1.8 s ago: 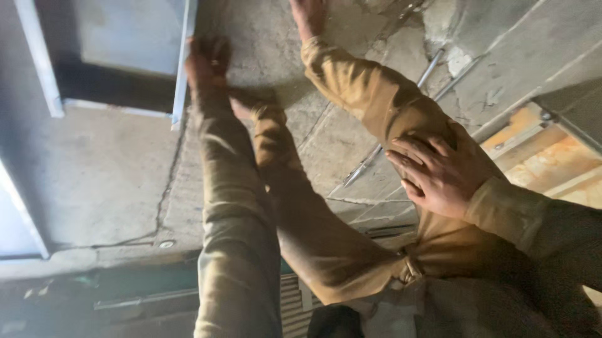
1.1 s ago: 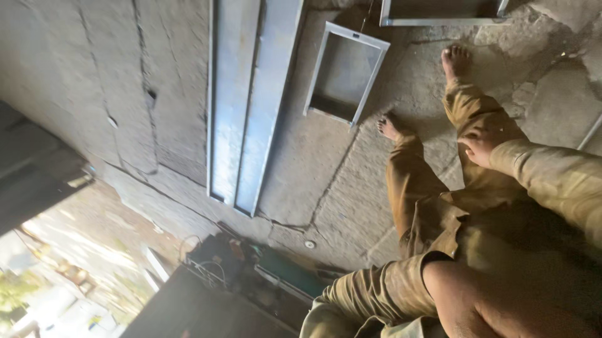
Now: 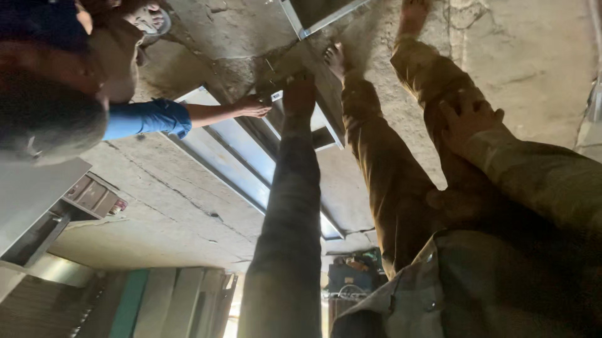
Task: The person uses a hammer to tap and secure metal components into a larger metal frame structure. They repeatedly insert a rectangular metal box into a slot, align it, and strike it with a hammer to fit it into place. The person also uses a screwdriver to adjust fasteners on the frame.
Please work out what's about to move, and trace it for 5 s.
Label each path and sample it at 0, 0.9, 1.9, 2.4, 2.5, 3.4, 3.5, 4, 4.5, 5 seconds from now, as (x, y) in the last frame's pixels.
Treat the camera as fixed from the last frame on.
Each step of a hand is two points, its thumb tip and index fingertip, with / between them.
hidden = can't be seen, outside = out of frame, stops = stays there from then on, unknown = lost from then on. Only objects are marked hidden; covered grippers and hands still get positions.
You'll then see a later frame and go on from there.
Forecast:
sheet-metal drawer box: (312, 117) (287, 63) hidden hidden hidden hidden hidden hidden hidden hidden
sheet-metal drawer box with keys: (322, 11) outside (470, 214) (529, 253) (531, 251) outside outside hidden hidden hidden
left hand: (308, 76)/(306, 73) outside (583, 320)/(522, 247) outside/(579, 311) outside/(587, 301) outside outside unknown
right hand: (441, 130)/(442, 99) (435, 120)/(443, 95) (488, 304)/(482, 290) (513, 269)/(513, 282) (532, 268)/(517, 276) outside outside outside unknown

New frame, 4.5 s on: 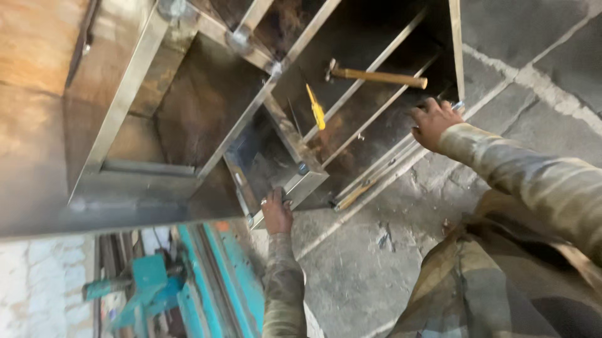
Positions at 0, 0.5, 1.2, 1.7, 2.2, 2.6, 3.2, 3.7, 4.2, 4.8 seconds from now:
sheet-metal drawer box with keys: (273, 164) (269, 146) (267, 147) (285, 120) hidden hidden hidden hidden hidden hidden
wooden-handled ball-peen hammer: (374, 76) (362, 78) (352, 88) (442, 136) outside outside outside hidden hidden outside
left hand: (288, 204)/(280, 190) (279, 180)/(272, 168) (273, 176)/(267, 163) (349, 151)/(351, 139) (536, 110)/(542, 105) outside unknown
right hand: (413, 131)/(407, 111) (379, 78)/(378, 60) (364, 99)/(366, 96) (443, 149)/(454, 143) outside outside unknown

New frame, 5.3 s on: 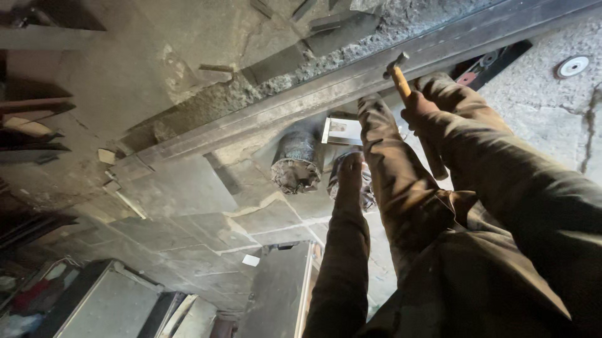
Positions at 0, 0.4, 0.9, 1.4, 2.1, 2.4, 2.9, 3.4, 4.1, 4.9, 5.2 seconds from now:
wooden-handled ball-peen hammer: (410, 100) (396, 107) (447, 121) (498, 140) (482, 137) (404, 137) (375, 126) (355, 136) (360, 143) (376, 155) (377, 155)
left hand: (359, 157)/(358, 152) (346, 167)/(345, 164) (305, 157)/(304, 152) (385, 116)/(380, 101) (360, 50)/(355, 37) outside outside (280, 15)/(276, 6) (298, 26)/(298, 23) outside outside
right hand: (404, 112)/(408, 104) (391, 126)/(395, 119) (431, 140)/(448, 90) (499, 126)/(500, 106) (496, 118)/(499, 102) (402, 121)/(407, 112) (360, 140)/(362, 123) (352, 153)/(346, 141) (361, 162)/(352, 149) (375, 176)/(366, 165) (375, 176)/(366, 165)

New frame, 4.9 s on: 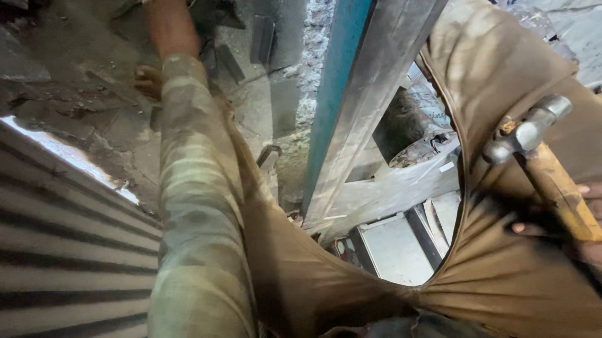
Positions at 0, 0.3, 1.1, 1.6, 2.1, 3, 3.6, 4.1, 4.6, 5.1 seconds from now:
wooden-handled ball-peen hammer: (557, 188) (556, 182) (533, 242) outside outside outside outside outside outside outside
small metal block: hidden (223, 15) (267, 114) hidden hidden hidden hidden outside outside outside
left hand: (181, 8)/(184, 6) (216, 32)/(212, 16) (297, 96)/(274, 84) outside unknown
right hand: outside/(556, 244) outside/(556, 240) (536, 251)/(505, 226) outside outside outside outside outside outside outside

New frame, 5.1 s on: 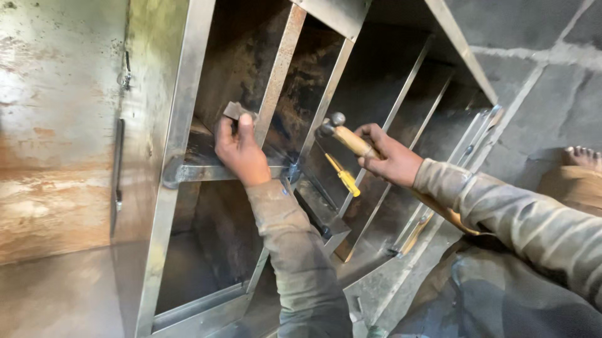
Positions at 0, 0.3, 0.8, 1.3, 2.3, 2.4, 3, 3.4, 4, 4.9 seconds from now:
wooden-handled ball-peen hammer: (386, 164) (365, 148) (336, 138) (308, 132) (307, 132) (308, 140) (306, 147) (277, 157) (268, 132) (258, 127)
small metal block: (240, 114) (233, 83) (236, 72) (226, 62) (223, 76) (223, 76) (221, 89) (159, 136) hidden hidden
left hand: (245, 113)/(240, 106) (236, 86)/(230, 78) (240, 73)/(230, 64) (233, 65)/(213, 57) (222, 76)/(216, 71) (224, 78)/(218, 72) (218, 81)/(204, 75) (164, 129)/(163, 138) (142, 22)/(146, 24) (141, 34)/(131, 28)
right hand: (361, 160)/(355, 136) (336, 139)/(322, 122) (327, 126)/(311, 118) (304, 130)/(295, 111) (287, 106)/(282, 94) (284, 105)/(280, 93) (280, 128)/(277, 81) (259, 132)/(256, 101) (264, 123)/(247, 105) (251, 106)/(224, 100)

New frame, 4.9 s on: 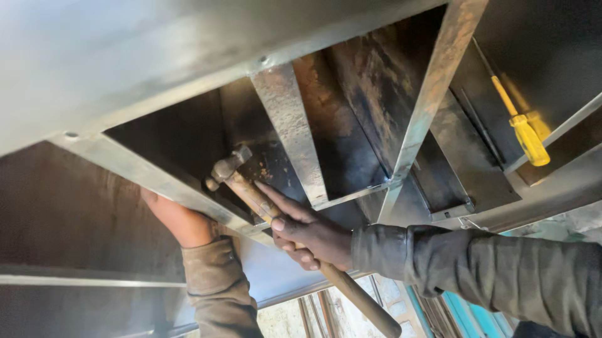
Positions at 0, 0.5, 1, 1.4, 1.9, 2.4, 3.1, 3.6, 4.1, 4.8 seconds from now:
sheet-metal drawer box with keys: (453, 164) (453, 164) (453, 164) (453, 164) (453, 164) (453, 164) (453, 164) (453, 164) (470, 179) (474, 194)
wooden-handled ball-peen hammer: (292, 235) (301, 243) (308, 246) (303, 249) (302, 255) (302, 267) outside outside outside outside
small metal block: hidden hidden hidden hidden hidden hidden hidden (542, 81) (503, 109) hidden
left hand: (162, 169)/(159, 150) (164, 167)/(162, 149) (160, 165)/(164, 149) (161, 162)/(164, 148) (163, 161)/(166, 146) (157, 160)/(168, 144) (271, 285)/(267, 269) (565, 77)/(541, 66) (407, 189)/(409, 187) (458, 246)/(464, 244)
right hand: (273, 225)/(260, 188) (277, 221)/(263, 181) (282, 223)/(270, 185) (279, 226)/(268, 186) (279, 223)/(267, 184) (280, 231)/(269, 184) outside outside (594, 98)/(562, 60) (601, 328)/outside

